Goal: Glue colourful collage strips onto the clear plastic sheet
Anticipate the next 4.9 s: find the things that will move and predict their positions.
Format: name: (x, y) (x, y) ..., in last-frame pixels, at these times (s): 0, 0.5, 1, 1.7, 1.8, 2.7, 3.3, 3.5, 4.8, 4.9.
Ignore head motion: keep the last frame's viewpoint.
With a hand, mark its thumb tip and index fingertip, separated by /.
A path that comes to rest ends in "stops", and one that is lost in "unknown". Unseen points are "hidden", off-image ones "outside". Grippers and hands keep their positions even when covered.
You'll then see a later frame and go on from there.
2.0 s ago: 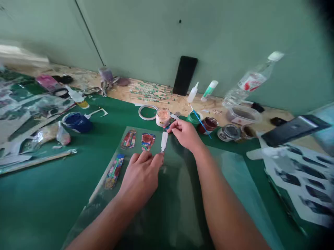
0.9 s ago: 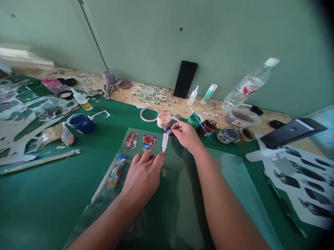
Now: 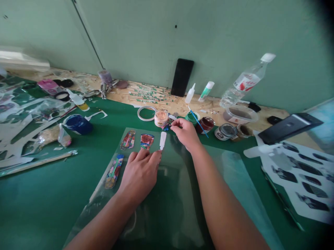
narrow colourful collage strip with white back: (163, 140) (163, 142) (158, 148) (152, 153) (153, 154) (152, 153) (153, 152) (154, 152) stops
left hand: (156, 160)/(161, 155) (153, 158)/(158, 158) (139, 160)/(148, 160) (134, 160)/(138, 165) (133, 156)/(135, 160) (141, 159)/(140, 160) (143, 156)/(140, 160) (143, 156)/(142, 160) (151, 196)/(146, 210) (151, 196)/(146, 210)
right hand: (172, 127)/(172, 127) (174, 127)/(173, 126) (174, 127)/(173, 127) (173, 127)/(173, 128) (174, 127)/(173, 127) (172, 129)/(172, 128) (172, 129)/(171, 129) (172, 129)/(171, 129) (166, 146)/(168, 146) (165, 146)/(168, 147)

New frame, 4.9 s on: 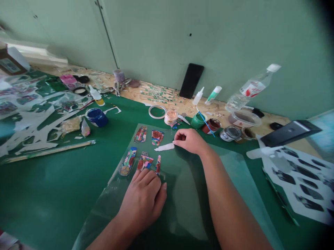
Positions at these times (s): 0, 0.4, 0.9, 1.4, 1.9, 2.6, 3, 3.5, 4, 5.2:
narrow colourful collage strip with white back: (165, 147) (165, 147) (170, 144) (176, 137) (176, 136) (176, 134) stops
left hand: (163, 184)/(158, 196) (164, 185)/(159, 196) (164, 184)/(158, 195) (162, 179)/(156, 192) (167, 135)/(161, 132) (159, 125)/(159, 126) (166, 130)/(164, 128) stops
right hand: (174, 142)/(177, 143) (175, 142)/(176, 144) (180, 140)/(180, 141) (187, 136)/(186, 137) stops

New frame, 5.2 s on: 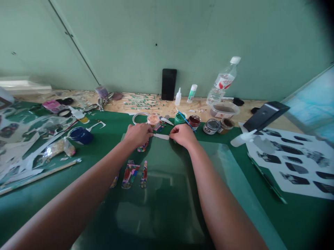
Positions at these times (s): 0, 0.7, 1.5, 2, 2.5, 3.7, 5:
left hand: (152, 133)/(151, 134) (152, 133)/(151, 135) (144, 136)/(146, 137) (152, 144)/(148, 138) (155, 145)/(148, 132) (150, 136)/(151, 135) (150, 130)/(151, 134)

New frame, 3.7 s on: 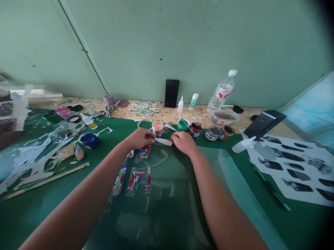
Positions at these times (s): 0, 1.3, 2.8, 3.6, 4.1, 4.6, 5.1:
narrow colourful collage strip with white back: (164, 142) (165, 142) (139, 151) (148, 153) (149, 154) (150, 153) (157, 143)
left hand: (155, 141)/(155, 141) (155, 135)/(155, 139) (132, 150)/(133, 158) (148, 152)/(150, 155) (149, 154)/(150, 157) (149, 153)/(150, 157) (159, 156)/(152, 145)
right hand: (174, 136)/(171, 142) (174, 139)/(173, 144) (161, 144)/(160, 145) (151, 164)/(145, 149) (150, 162)/(147, 154) (150, 161)/(148, 154) (155, 150)/(154, 144)

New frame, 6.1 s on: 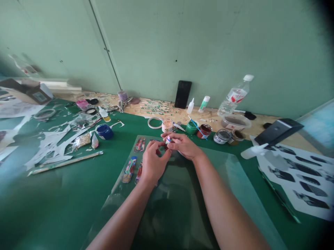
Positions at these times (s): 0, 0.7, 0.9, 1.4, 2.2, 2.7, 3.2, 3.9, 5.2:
narrow colourful collage strip with white back: (168, 140) (167, 144) (166, 145) (166, 145) (166, 149) (165, 145) (165, 149) stops
left hand: (169, 149)/(167, 146) (166, 150)/(164, 146) (166, 150)/(164, 146) (167, 150)/(164, 147) (169, 153)/(165, 151) (161, 149)/(161, 147) (149, 146)/(153, 146) (149, 147)/(153, 147) (153, 146)/(155, 146)
right hand: (167, 147)/(165, 141) (170, 136)/(170, 136) (169, 138)/(170, 139) (168, 138)/(169, 139) (165, 139)/(165, 141) (166, 138)/(166, 139) (167, 139)/(166, 141) (169, 137)/(170, 137) (171, 135)/(173, 137)

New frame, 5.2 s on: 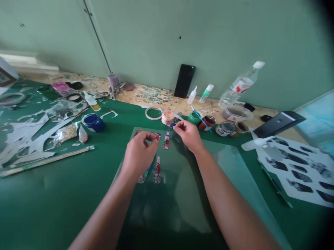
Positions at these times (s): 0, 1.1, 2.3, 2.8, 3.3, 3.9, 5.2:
left hand: (155, 140)/(156, 139) (152, 124)/(153, 122) (152, 125)/(153, 125) stops
right hand: (173, 127)/(176, 128) (163, 146)/(169, 137) (164, 143)/(171, 137) (166, 137)/(171, 136) (167, 134)/(172, 134) (168, 131)/(173, 132) (168, 136)/(173, 131)

